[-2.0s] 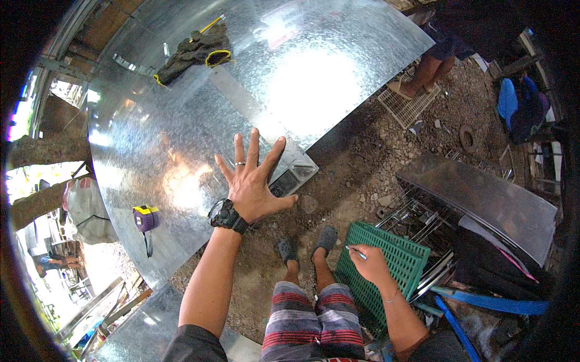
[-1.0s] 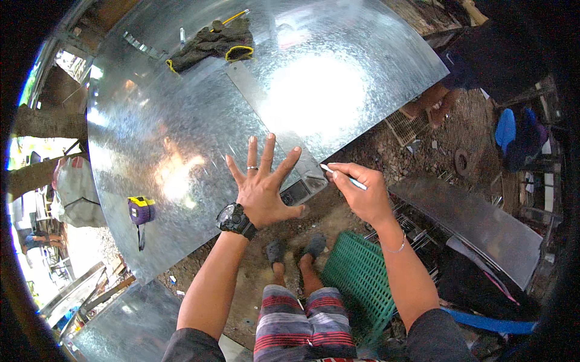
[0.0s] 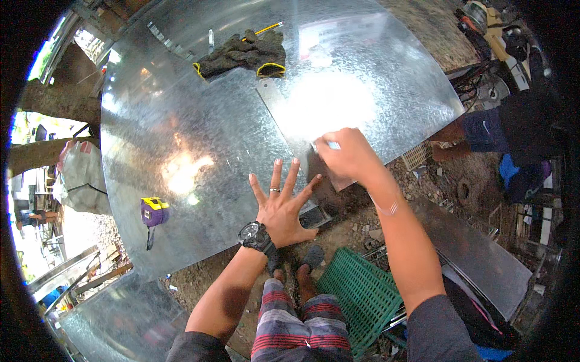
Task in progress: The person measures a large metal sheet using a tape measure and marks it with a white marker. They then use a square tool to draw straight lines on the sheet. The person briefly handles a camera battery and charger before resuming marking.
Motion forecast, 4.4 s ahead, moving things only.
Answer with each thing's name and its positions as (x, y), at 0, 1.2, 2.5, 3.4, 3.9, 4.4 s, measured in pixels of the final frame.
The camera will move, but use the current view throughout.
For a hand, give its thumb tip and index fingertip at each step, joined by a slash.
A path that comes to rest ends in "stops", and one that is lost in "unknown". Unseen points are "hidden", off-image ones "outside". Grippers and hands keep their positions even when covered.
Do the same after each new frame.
metal try square: (301, 158) (310, 155) (310, 155) (306, 154) (320, 164) (321, 148)
white and blue marker: (327, 145) (355, 269) (363, 207) (360, 205) (349, 302) (399, 266)
left hand: (312, 234)/(320, 177) (311, 227)/(321, 171) (312, 229)/(323, 173) (316, 230)/(323, 174) (325, 227)/(331, 168) (334, 216)/(337, 162)
right hand: (321, 145)/(324, 150) (350, 266)/(350, 261) (357, 204)/(352, 195) (352, 203)/(356, 208) (343, 301)/(344, 300) (400, 266)/(398, 264)

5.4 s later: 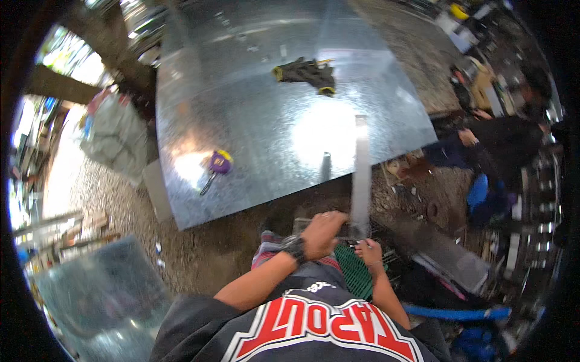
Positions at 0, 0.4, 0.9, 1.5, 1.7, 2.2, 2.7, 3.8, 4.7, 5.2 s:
metal try square: (362, 188) (276, 172) (270, 162) (259, 155) (258, 156) (255, 155) (258, 154) (255, 155) (258, 159) (254, 151)
white and blue marker: (361, 243) (346, 250) (369, 229) (393, 219) (391, 217) (394, 209) (389, 209) (399, 183) (396, 157) (380, 210)
left hand: (340, 234)/(350, 214) (260, 231)/(267, 210) (267, 214)/(267, 194) (258, 206)/(257, 186) (256, 207)/(254, 186) (255, 207)/(252, 185) (258, 203)/(255, 183) (260, 204)/(255, 184) (263, 204)/(257, 184) (267, 197)/(255, 179)
right hand: (362, 237)/(360, 239) (343, 245)/(345, 244) (365, 225)/(367, 223) (389, 216)/(388, 214) (387, 213)/(387, 212) (388, 203)/(387, 204) (385, 204)/(383, 204) (394, 176)/(395, 172) (390, 155)/(392, 147) (378, 203)/(378, 199)

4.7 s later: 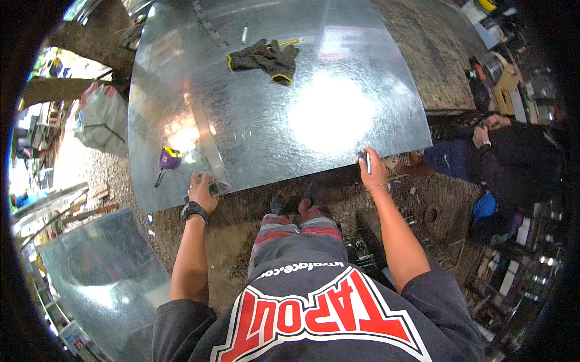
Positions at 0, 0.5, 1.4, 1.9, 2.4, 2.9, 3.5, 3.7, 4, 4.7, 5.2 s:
metal try square: (210, 154) (205, 147) (207, 140) (207, 140) (207, 140) (207, 140) (207, 140) (207, 140) (207, 140) (205, 152) (307, 144)
white and blue marker: (368, 162) (344, 219) (371, 172) (379, 134) (390, 141) (401, 142) (398, 143) (399, 144) (398, 148) (398, 187) (329, 203)
right hand: (361, 159)/(365, 149) (341, 212)/(345, 206) (370, 161)/(370, 156) (376, 130)/(385, 123) (383, 146)/(387, 127) (391, 149)/(399, 131) (390, 147)/(399, 130) (390, 148)/(399, 131) (389, 150)/(398, 133) (395, 174)/(397, 170) (325, 193)/(318, 187)

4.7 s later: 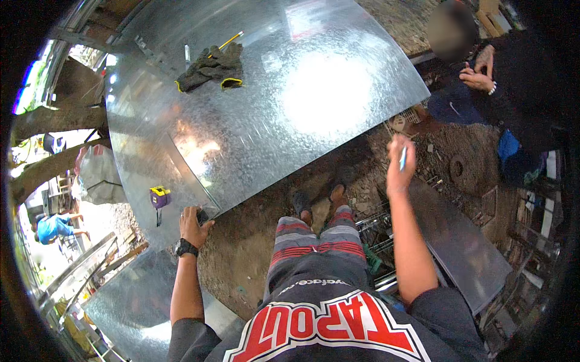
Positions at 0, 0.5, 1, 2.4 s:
metal try square: (190, 179) (274, 143) (309, 124) (318, 116)
white and blue marker: (403, 157) (325, 199) (343, 184) (354, 172)
left hand: (213, 222)/(200, 208) (294, 198)/(282, 179) (319, 188)/(316, 146) (331, 182)/(329, 133)
right hand: (395, 144)/(397, 138) (315, 189)/(309, 183) (328, 170)/(325, 165) (341, 157)/(336, 155)

